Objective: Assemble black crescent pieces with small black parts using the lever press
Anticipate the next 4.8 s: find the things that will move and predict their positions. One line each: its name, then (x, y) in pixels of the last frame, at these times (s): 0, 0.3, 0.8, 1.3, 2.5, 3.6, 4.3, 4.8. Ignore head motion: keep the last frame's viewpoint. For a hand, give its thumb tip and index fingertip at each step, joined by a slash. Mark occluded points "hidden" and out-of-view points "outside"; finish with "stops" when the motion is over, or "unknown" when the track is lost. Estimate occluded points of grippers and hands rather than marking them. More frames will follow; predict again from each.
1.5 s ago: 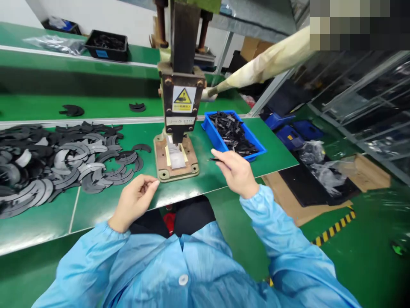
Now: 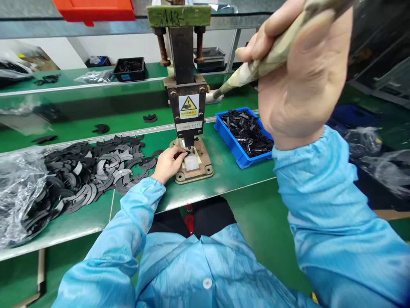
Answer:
tape-wrapped press lever: (256, 68) (251, 112) (233, 129) stops
black crescent piece: (158, 153) (158, 153) (158, 153) (162, 149) (180, 155) (188, 154) stops
black crescent piece: hidden hidden hidden hidden hidden hidden (150, 161) (155, 153)
left hand: (185, 153)/(184, 153) (186, 154)/(188, 154) (162, 148)/(163, 144) (162, 151)/(162, 149) (185, 151)/(178, 153) (175, 147)/(171, 147) (150, 165)/(145, 162) (164, 160)/(148, 159)

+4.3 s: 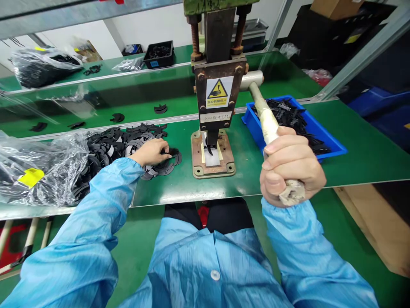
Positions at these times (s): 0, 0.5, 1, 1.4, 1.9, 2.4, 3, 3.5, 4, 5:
tape-wrapped press lever: (268, 124) (268, 124) (268, 125) (269, 125) (270, 126) (327, 31) (339, 25) stops
small black part: (211, 147) (211, 147) (211, 147) (211, 147) (211, 147) (200, 152) (196, 190) (195, 192) (191, 194) (176, 111)
black crescent piece: (209, 149) (209, 149) (209, 149) (209, 149) (209, 149) (203, 153) (194, 190) (189, 191) (186, 197) (178, 111)
black crescent piece: (170, 152) (175, 146) (195, 146) (199, 145) (200, 146) (189, 156) (167, 197) (172, 198) (176, 201) (178, 111)
left hand: (170, 157)/(166, 153) (183, 154)/(169, 151) (203, 146)/(196, 146) (206, 144)/(198, 147) (204, 145)/(197, 147) (201, 149)/(192, 154) (196, 183)/(186, 187) (192, 180)/(185, 179) (196, 185)/(192, 188) (183, 144)/(182, 142)
right hand: (264, 175)/(271, 177) (264, 174)/(271, 177) (263, 174)/(270, 176) (264, 175)/(271, 176) (271, 173)/(271, 178) (304, 83)/(369, 13) (195, 188)/(201, 185) (202, 189)/(201, 188) (206, 192)/(203, 188) (237, 174)/(233, 169)

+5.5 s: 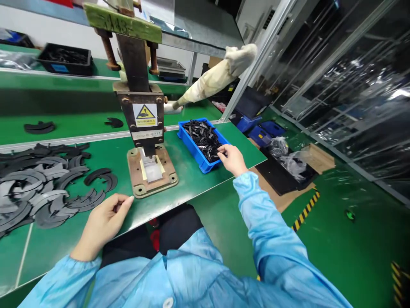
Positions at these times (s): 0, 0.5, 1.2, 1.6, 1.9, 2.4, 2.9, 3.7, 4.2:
tape-wrapped press lever: (211, 83) (211, 83) (211, 83) (211, 83) (211, 83) (200, 129) (195, 135) stops
small black part: hidden (218, 152) (152, 204) (154, 200) (144, 161) (149, 159) stops
black crescent piece: (97, 175) (97, 175) (97, 175) (97, 175) (97, 175) (97, 175) (97, 175) (106, 168) (99, 170)
left hand: (133, 200)/(131, 203) (135, 202)/(132, 205) (152, 210)/(153, 201) (148, 203)/(149, 201) (136, 164)/(140, 162) (143, 162)/(149, 161) (92, 172)/(96, 162) (103, 178)/(114, 163) (106, 178)/(94, 171)
right hand: (217, 154)/(217, 152) (214, 151)/(217, 147) (157, 206)/(155, 201) (161, 201)/(158, 194) unknown

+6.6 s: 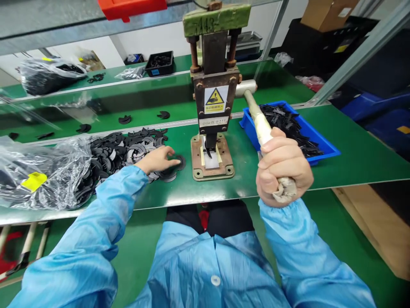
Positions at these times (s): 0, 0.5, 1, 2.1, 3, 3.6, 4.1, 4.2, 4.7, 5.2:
tape-wrapped press lever: (263, 128) (263, 130) (260, 128) (261, 129) (309, 46) (334, 30) stops
small black part: (210, 150) (210, 150) (210, 150) (210, 150) (207, 149) (208, 183) (207, 187) (207, 188) (205, 185) (183, 122)
black crescent piece: (208, 151) (208, 151) (208, 151) (208, 151) (207, 150) (205, 185) (199, 187) (198, 189) (200, 188) (180, 123)
black crescent piece: (181, 161) (184, 151) (193, 150) (200, 149) (198, 153) (190, 186) (188, 188) (187, 190) (195, 189) (180, 123)
left hand: (180, 161)/(174, 155) (189, 158)/(182, 153) (196, 148)/(186, 152) (206, 149)/(195, 150) (203, 149)/(199, 153) (204, 181)/(195, 185) (201, 177)/(192, 180) (198, 175)/(191, 176) (204, 179)/(198, 181) (185, 123)/(180, 127)

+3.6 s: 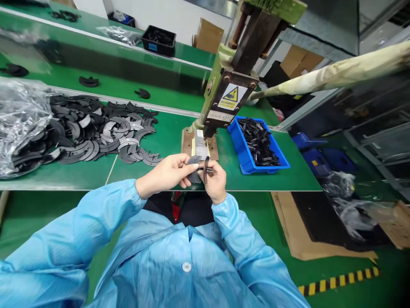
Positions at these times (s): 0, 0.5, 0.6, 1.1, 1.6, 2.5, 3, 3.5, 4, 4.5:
small black part: (206, 169) (205, 171) (204, 173) (202, 170) (180, 111) (169, 99) stops
black crescent piece: (206, 169) (198, 170) (197, 171) (198, 172) (176, 110) (170, 99) stops
black crescent piece: (194, 168) (189, 168) (187, 170) (194, 172) (176, 110) (170, 99) stops
small black part: hidden hidden hidden hidden hidden hidden hidden (281, 143) (198, 182) (198, 183)
left hand: (204, 166)/(190, 170) (200, 163)/(187, 166) (197, 160)/(187, 161) (201, 166)/(192, 167) (182, 110)/(177, 112) (165, 165)/(166, 158) (166, 164)/(164, 158) (166, 161)/(165, 157) (194, 186)/(194, 177) (207, 184)/(197, 186)
right hand: (197, 170)/(199, 168) (200, 175)/(198, 171) (201, 176)/(198, 173) (203, 176)/(200, 171) (230, 162)/(230, 157) (232, 166)/(230, 163) (266, 152)/(267, 146) (277, 141)/(276, 139) (207, 182)/(211, 165) (206, 185)/(204, 171)

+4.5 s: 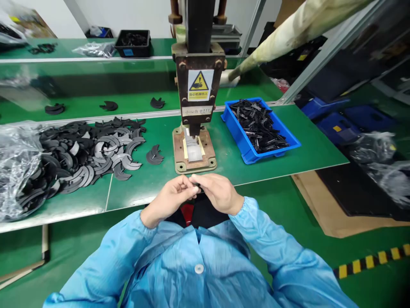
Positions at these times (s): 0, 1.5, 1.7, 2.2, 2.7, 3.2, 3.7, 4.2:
tape-wrapped press lever: (288, 36) (246, 117) (242, 115) (242, 112) (246, 119) stops
small black part: (197, 186) (193, 142) stops
black crescent piece: (154, 156) (154, 156) (153, 156) (150, 157) (146, 158) (162, 203) (189, 139) (194, 141)
left hand: (200, 189)/(192, 192) (181, 157)/(182, 147) (161, 164)/(158, 154) (159, 164)/(157, 157) (159, 177)/(161, 169) (159, 202)/(168, 193) (188, 143)/(179, 149) (194, 140)/(184, 145)
right hand: (201, 189)/(192, 177) (241, 160)/(248, 168) (239, 157)/(246, 167) (239, 154)/(245, 164) (240, 156)/(246, 162) (240, 159)/(245, 164) (237, 164)/(247, 167) (238, 168)/(247, 168)

